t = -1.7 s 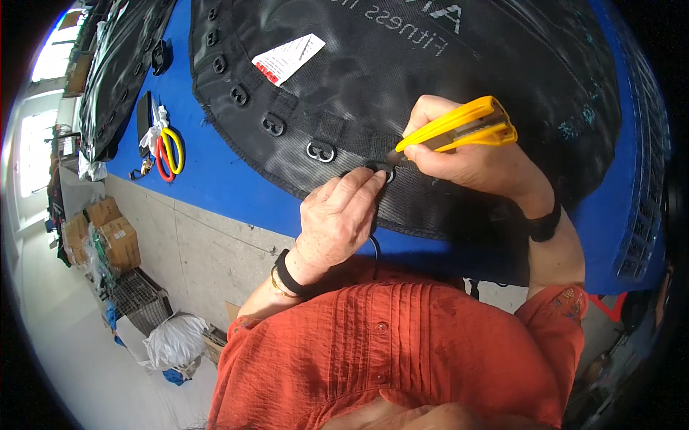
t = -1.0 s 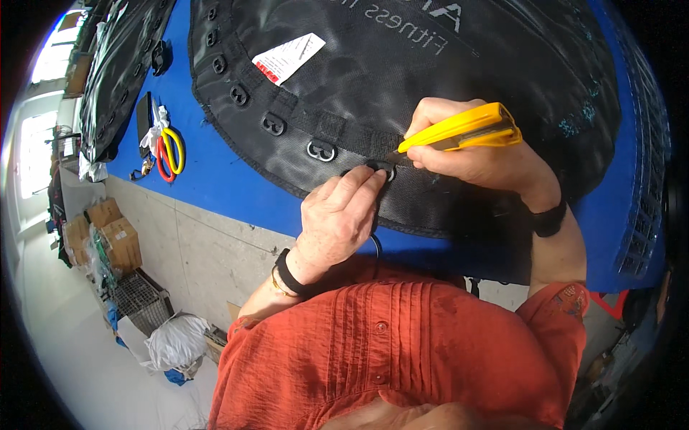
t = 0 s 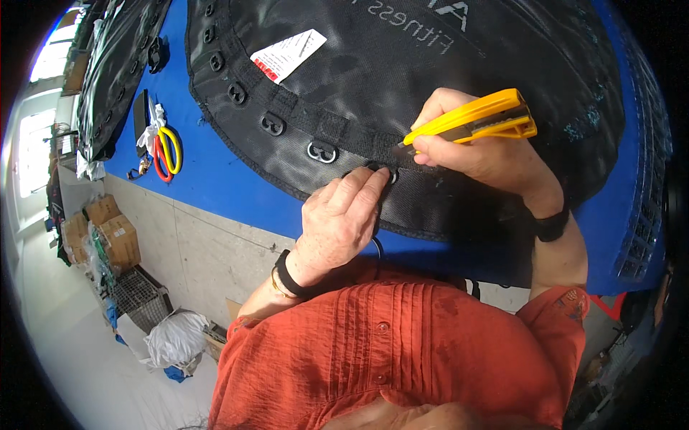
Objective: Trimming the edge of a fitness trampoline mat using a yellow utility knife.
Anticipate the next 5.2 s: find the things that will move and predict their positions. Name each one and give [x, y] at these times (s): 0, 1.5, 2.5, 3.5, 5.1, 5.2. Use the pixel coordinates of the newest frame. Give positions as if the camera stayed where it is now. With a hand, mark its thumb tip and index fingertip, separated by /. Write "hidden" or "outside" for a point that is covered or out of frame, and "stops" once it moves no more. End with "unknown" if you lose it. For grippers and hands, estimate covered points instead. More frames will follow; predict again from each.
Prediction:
yellow utility knife: [474, 119] [456, 134] [470, 129] [475, 123] [462, 128] [463, 128]
right hand: [417, 156]/[422, 146] [403, 159]/[409, 150] [415, 162]/[422, 151] [424, 156]/[426, 149] [408, 160]/[415, 148] [408, 159]/[416, 148]

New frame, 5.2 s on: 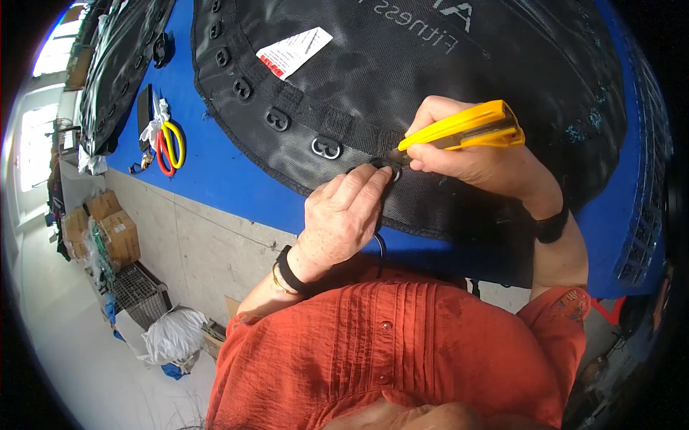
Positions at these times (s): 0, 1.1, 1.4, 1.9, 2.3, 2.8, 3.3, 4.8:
right hand: [412, 157]/[420, 146] [405, 156]/[409, 142] [402, 159]/[404, 145] [403, 161]/[405, 149] [409, 156]/[415, 148] [402, 162]/[401, 148] [403, 165]/[404, 153] [402, 169]/[397, 153]

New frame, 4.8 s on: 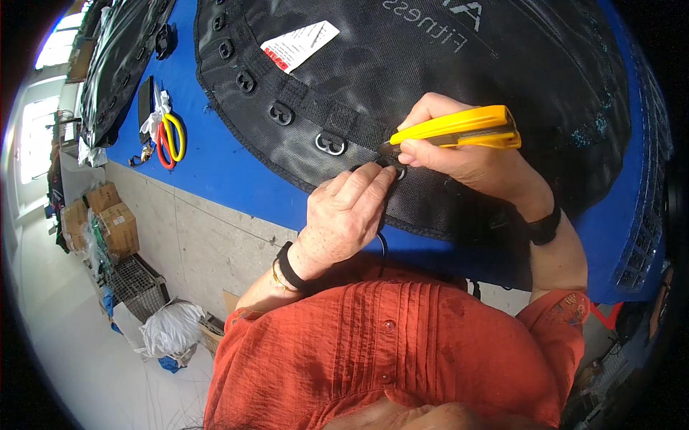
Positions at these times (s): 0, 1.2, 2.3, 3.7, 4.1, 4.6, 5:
yellow utility knife: [460, 128] [468, 124] [481, 126] [462, 124] stops
right hand: [407, 168]/[402, 151] [414, 171]/[410, 147] [425, 159]/[433, 149] [407, 144]/[409, 139] [408, 151]/[409, 141] [416, 156]/[419, 142] [409, 152]/[411, 140]

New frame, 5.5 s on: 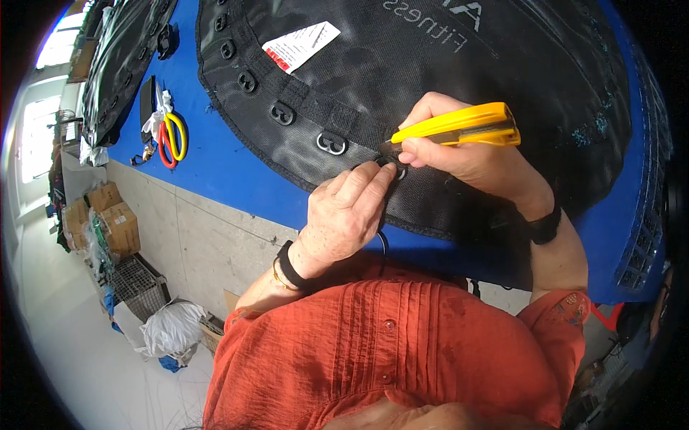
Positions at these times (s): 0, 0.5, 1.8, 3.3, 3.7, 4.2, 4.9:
yellow utility knife: [460, 126] [467, 124] [463, 128] [475, 114] [481, 101] [476, 104] [479, 95]
left hand: [377, 193]/[392, 164] [377, 192]/[392, 166] [376, 192]/[390, 167] [371, 180]/[378, 169] [384, 181]/[393, 150] [382, 179]/[389, 160] [378, 173]/[391, 159]
right hand: [405, 156]/[408, 143] [413, 155]/[417, 140] [408, 154]/[409, 142] [421, 144]/[434, 143] [430, 129]/[443, 129] [420, 134]/[431, 133] [424, 128]/[431, 126]

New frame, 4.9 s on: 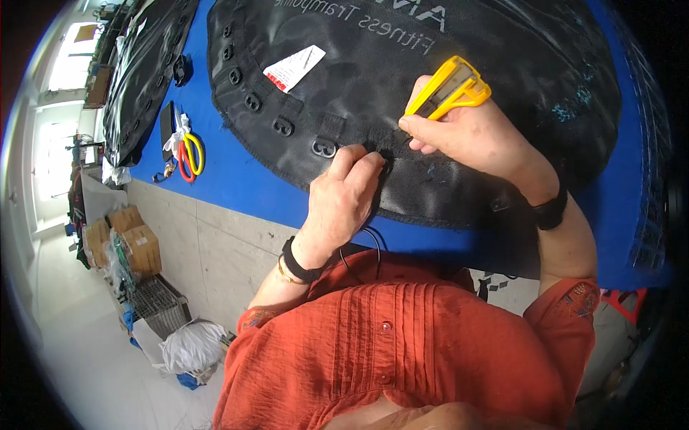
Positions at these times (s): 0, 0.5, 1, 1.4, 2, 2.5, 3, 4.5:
yellow utility knife: [450, 89] [442, 110] [432, 119] [435, 121] [443, 117] [446, 113] [451, 106] [444, 108]
left hand: [371, 174]/[381, 159] [370, 190]/[382, 166] [371, 193]/[382, 168] [372, 190]/[382, 169] [372, 188]/[383, 169] [373, 184]/[380, 170] [371, 187]/[377, 172] [380, 178]/[374, 164]
right hand: [404, 126]/[411, 124] [388, 140]/[394, 135] [382, 142]/[389, 139] [386, 147]/[395, 139] [397, 145]/[400, 140] [399, 147]/[407, 142] [400, 140]/[407, 137] [395, 143]/[403, 141]

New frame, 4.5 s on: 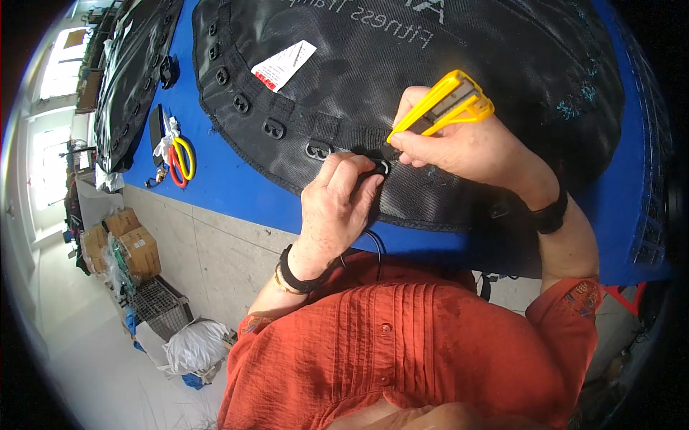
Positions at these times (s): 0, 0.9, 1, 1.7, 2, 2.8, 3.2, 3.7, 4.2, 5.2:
yellow utility knife: [446, 105] [445, 103] [445, 103] [447, 102] [447, 101] [448, 100] [448, 101] [443, 110] [435, 115] [445, 108]
left hand: [378, 179]/[371, 165] [375, 187]/[367, 172] [375, 187]/[367, 173] [373, 194]/[371, 184] [371, 198]/[373, 187] stops

